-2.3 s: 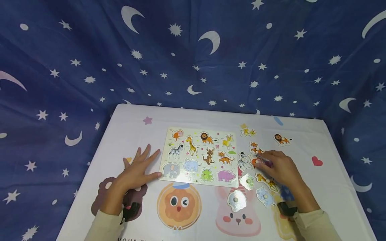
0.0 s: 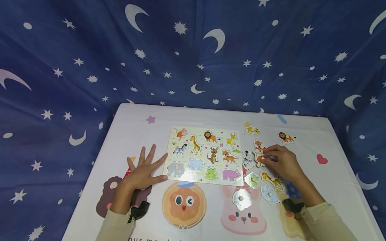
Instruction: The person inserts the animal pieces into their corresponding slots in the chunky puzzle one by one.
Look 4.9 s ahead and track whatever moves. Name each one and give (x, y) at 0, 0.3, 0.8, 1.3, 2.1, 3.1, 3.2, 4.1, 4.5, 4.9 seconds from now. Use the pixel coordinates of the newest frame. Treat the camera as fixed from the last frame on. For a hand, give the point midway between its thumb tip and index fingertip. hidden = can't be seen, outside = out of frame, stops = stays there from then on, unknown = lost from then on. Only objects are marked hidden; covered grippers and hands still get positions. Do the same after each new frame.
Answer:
orange monkey puzzle piece: (260, 159) (254, 155) (241, 149) (221, 141) (187, 136) (179, 134) stops
right hand: (261, 160) (256, 156) (242, 150) (222, 142) (189, 138) (180, 134) (180, 134) (204, 124) (254, 130) (273, 136)

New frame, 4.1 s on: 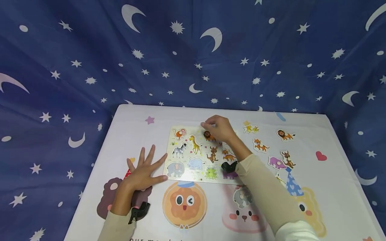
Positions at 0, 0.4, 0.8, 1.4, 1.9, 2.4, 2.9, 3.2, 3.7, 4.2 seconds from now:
giraffe puzzle piece: (279, 179) (279, 179) (279, 179) (279, 179) (279, 179) (279, 179) (272, 177) (271, 177) (265, 169) (244, 160)
right hand: (203, 124) (253, 129) (272, 134) (269, 154) (270, 171) (272, 176) (270, 177) (270, 176) (264, 170) (241, 160)

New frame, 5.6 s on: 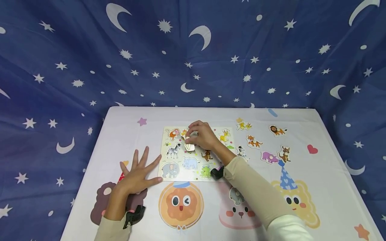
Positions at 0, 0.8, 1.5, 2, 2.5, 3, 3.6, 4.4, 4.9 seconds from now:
right hand: (186, 140) (187, 140) (188, 144) (187, 144) (187, 143) (194, 136) (232, 128) (258, 134) (271, 132)

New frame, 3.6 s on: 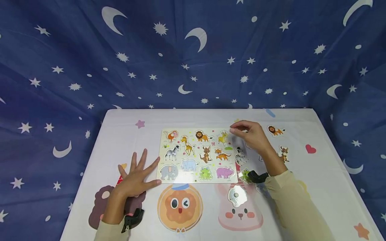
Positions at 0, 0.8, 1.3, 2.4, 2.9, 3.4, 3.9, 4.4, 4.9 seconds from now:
lion puzzle piece: (276, 131) (276, 131) (276, 131) (275, 132) (274, 133) (275, 136) (270, 135) (253, 134) (238, 133)
right hand: (230, 129) (256, 135) (269, 132) (276, 130) (274, 131) (275, 134) (270, 134) (254, 132) (238, 130)

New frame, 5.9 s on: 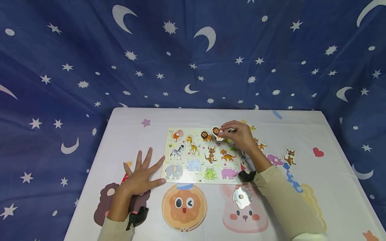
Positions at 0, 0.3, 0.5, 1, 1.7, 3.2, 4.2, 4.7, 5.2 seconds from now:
lion puzzle piece: (220, 134) (215, 134) (212, 135) (208, 135) stops
right hand: (219, 132) (214, 134) (211, 134) (206, 134) (207, 135) (205, 136) (206, 137) (221, 124) (243, 119)

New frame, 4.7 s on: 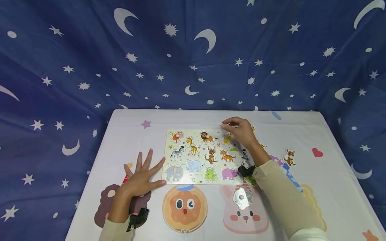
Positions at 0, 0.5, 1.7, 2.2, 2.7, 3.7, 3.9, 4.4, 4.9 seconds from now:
yellow kangaroo puzzle piece: (252, 129) (252, 129) (248, 128) (247, 128) (246, 129) (239, 135) (237, 137) (230, 138) (229, 140)
right hand: (221, 125) (243, 120) (248, 128) (247, 128) (246, 130) (239, 134) (238, 135) (231, 138) (229, 139)

